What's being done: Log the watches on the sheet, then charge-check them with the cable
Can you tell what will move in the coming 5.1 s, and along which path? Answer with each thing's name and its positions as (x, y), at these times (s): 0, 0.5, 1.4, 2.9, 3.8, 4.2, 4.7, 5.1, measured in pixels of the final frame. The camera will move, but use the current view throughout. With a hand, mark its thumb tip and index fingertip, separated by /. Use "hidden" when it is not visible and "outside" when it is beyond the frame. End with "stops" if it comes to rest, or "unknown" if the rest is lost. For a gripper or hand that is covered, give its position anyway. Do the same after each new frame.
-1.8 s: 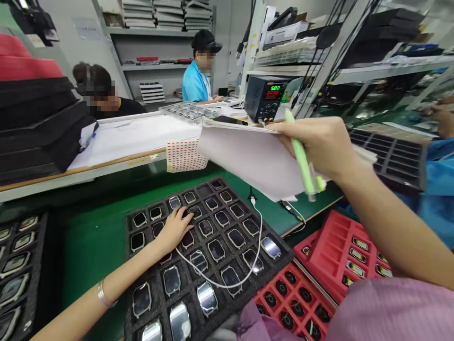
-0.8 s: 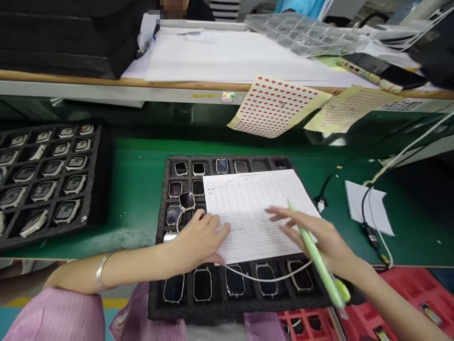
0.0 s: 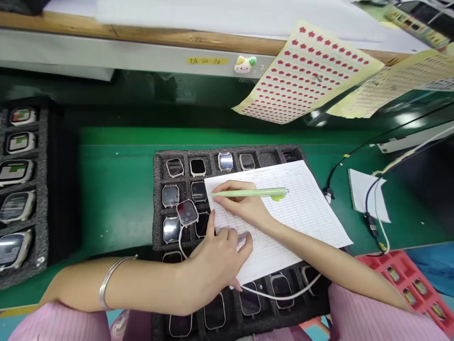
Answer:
right hand: (214, 197)/(213, 196) (216, 200)/(220, 206) (216, 200)/(219, 208) (217, 197)/(220, 206) stops

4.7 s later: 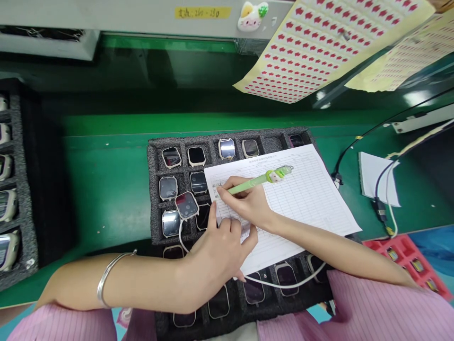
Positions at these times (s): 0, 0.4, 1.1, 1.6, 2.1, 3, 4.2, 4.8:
left hand: (245, 276)/(252, 224) (244, 278)/(252, 225) (244, 281)/(251, 223) stops
right hand: (218, 188)/(224, 198) (220, 188)/(225, 198) (220, 187)/(225, 196) (220, 186)/(226, 196) (222, 185)/(229, 195) (222, 186)/(229, 196) (225, 185)/(230, 195) (227, 184)/(234, 196)

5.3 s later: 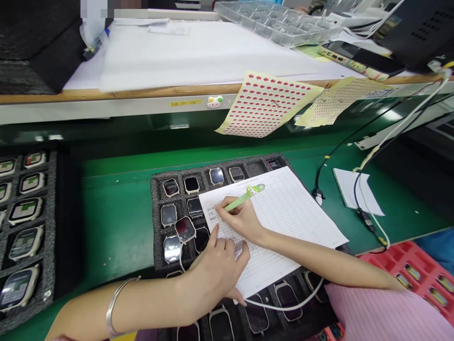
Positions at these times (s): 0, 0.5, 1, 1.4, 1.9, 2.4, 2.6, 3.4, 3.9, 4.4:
white paper log sheet: (271, 224) (271, 224) (271, 225) (267, 232) (265, 231) (265, 228) (265, 227) (263, 224) stops
green pen: (241, 199) (242, 198) (241, 199) (262, 180) (270, 177) (276, 180) (279, 177) (284, 190) stops
left hand: (245, 310)/(244, 242) (245, 309)/(244, 242) (244, 309)/(244, 242) (244, 310)/(244, 243) (253, 293)/(246, 250) (273, 278)/(249, 260) (278, 267)/(259, 250) (289, 258)/(271, 235) stops
right hand: (216, 206)/(221, 215) (216, 206)/(221, 215) (217, 207)/(223, 217) (232, 186)/(237, 195) (243, 186)/(248, 192) (247, 187)/(251, 191) (253, 182)/(255, 186) (257, 197)/(256, 196) (255, 197)/(261, 202) (254, 199)/(259, 204)

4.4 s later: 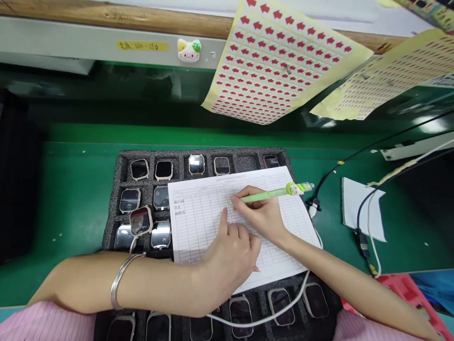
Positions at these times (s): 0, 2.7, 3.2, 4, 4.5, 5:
white charging cable with black puck: (245, 326) (232, 328) (211, 338) (212, 321) (210, 322) outside
silver smartwatch: (140, 221) (139, 220) (164, 232) (188, 222) (189, 227) (182, 225)
left hand: (257, 267)/(244, 242) (147, 241)/(141, 212) (171, 251)/(167, 217) (195, 244)/(199, 217) (193, 246)/(189, 228) (186, 239)/(188, 227)

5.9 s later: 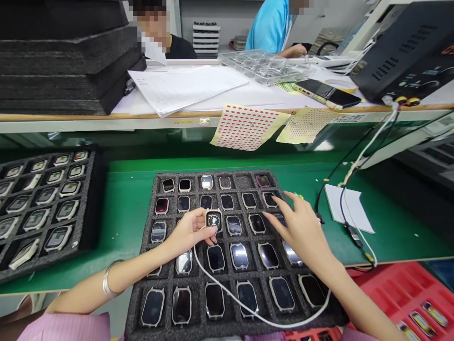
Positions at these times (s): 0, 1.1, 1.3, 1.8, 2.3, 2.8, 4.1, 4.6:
white charging cable with black puck: (255, 314) (246, 294) (250, 293) (264, 307) (263, 308) (261, 302) (264, 310) (272, 317)
silver smartwatch: (214, 221) (246, 181) stops
pink smartwatch: (262, 180) hidden hidden (266, 180) (235, 207) (227, 211) (270, 182) (264, 182)
left hand: (220, 228)/(215, 223) (227, 227)/(224, 222) (238, 222)/(235, 220) (238, 222)/(235, 211) (237, 227)/(234, 213) (235, 216)/(233, 216) (241, 228)/(237, 220) (245, 234)/(242, 224)
right hand: (267, 213)/(270, 201) (245, 185)/(243, 176) (254, 187)/(246, 176) (264, 188)/(256, 178) (237, 212)/(230, 197) (227, 224)/(220, 205) (265, 184)/(260, 173) (271, 207)/(267, 195)

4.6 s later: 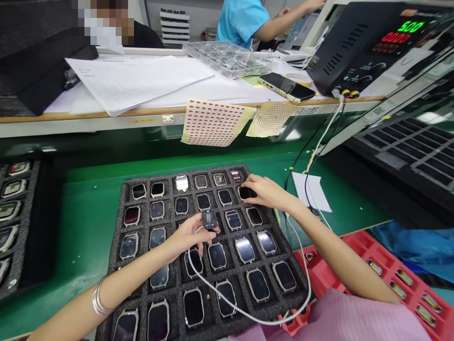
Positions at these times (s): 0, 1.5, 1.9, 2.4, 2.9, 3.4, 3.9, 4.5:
silver smartwatch: (246, 192) (207, 224) (208, 226) (211, 228) (212, 229) (212, 228) (212, 228) (211, 224)
right hand: (245, 199)/(242, 188) (208, 234)/(204, 219) (209, 235)/(205, 219) (211, 237)/(207, 221) (212, 237)/(208, 222) (213, 237)/(209, 222) (213, 235)/(208, 222) (213, 233)/(208, 216)

